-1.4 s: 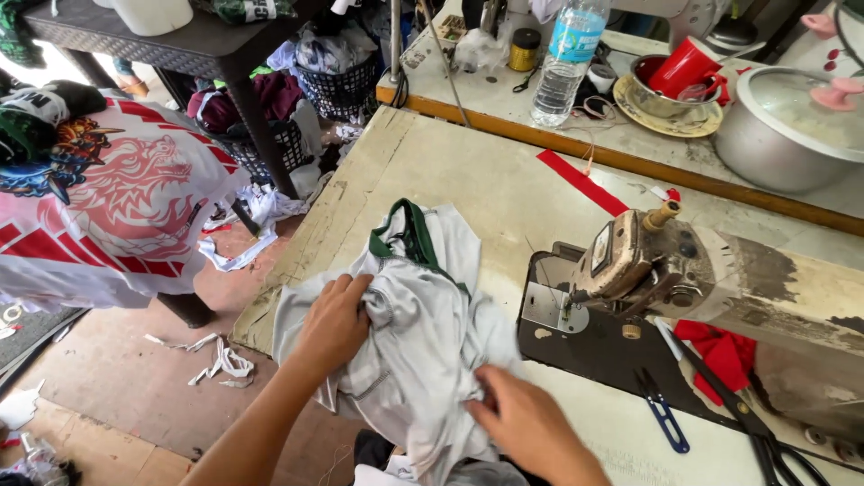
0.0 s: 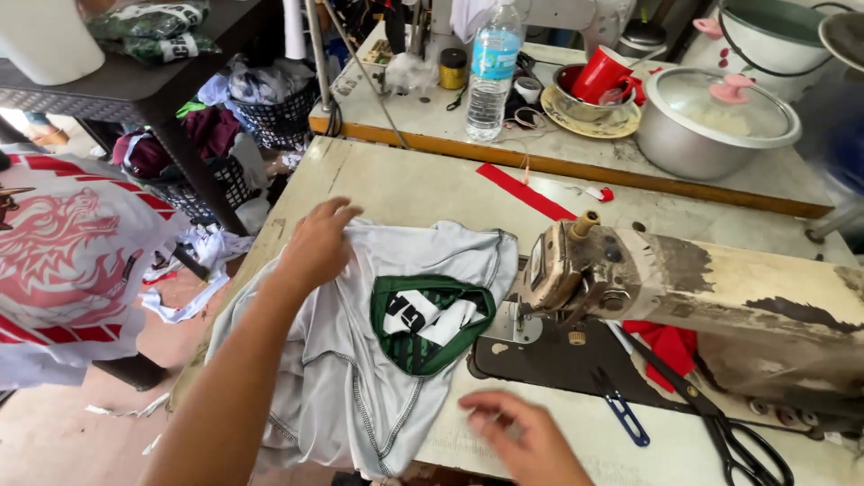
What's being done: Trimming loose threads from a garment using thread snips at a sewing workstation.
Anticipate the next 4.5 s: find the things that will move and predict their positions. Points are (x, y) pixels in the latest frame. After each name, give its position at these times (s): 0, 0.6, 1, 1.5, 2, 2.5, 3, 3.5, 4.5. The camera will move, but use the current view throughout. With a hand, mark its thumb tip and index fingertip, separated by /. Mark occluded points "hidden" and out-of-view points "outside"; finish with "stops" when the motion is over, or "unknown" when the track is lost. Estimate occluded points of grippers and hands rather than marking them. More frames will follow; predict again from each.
light grey jersey with green collar: (358, 331) (355, 336) (359, 348) (376, 375) (368, 362) (349, 345) (351, 330) (361, 327) (371, 333)
left hand: (339, 240)/(364, 216) (443, 273)/(443, 276) (426, 261)/(409, 283) (405, 287)/(417, 275) (337, 265)/(362, 264) (425, 268)/(439, 256) (492, 321)/(486, 311) (498, 307)/(501, 298) (489, 332)/(512, 304)
right hand: (473, 420)/(458, 407) (494, 379)/(494, 348) (440, 322)/(436, 314) (500, 350)/(494, 318) (442, 370)/(434, 351) (483, 390)/(464, 370) (495, 424)/(485, 375) (502, 411)/(500, 361) (524, 418)/(512, 417)

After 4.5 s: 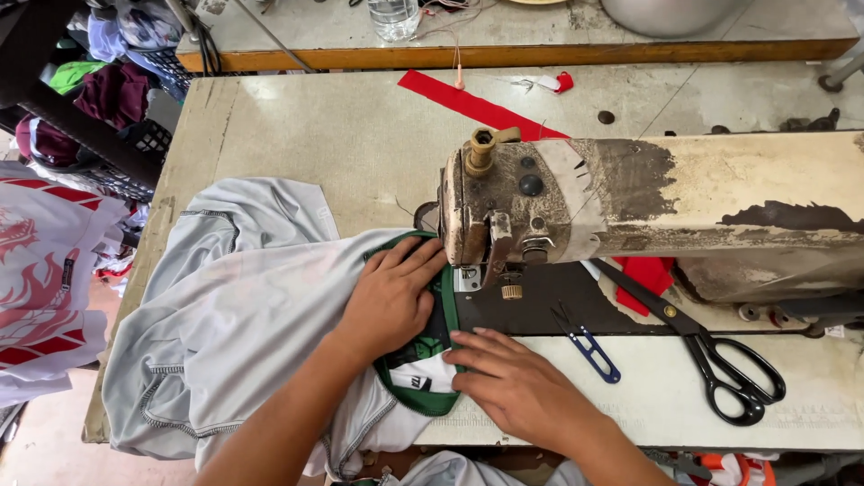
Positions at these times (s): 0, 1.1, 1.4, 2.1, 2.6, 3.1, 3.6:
light grey jersey with green collar: (270, 331) (284, 311) (286, 316) (289, 327) (283, 318) stops
left hand: (425, 294)/(448, 255) (448, 273)/(456, 255) (449, 272)/(459, 251) (447, 272)/(453, 256) (455, 275)/(462, 244) (474, 302)/(469, 235) (475, 296)/(467, 226)
right hand: (468, 391)/(455, 390) (484, 378)/(472, 378) (486, 378)/(474, 377) (488, 382)/(476, 381) (485, 379)/(474, 380) (741, 316)/(756, 293) (754, 335)/(761, 311)

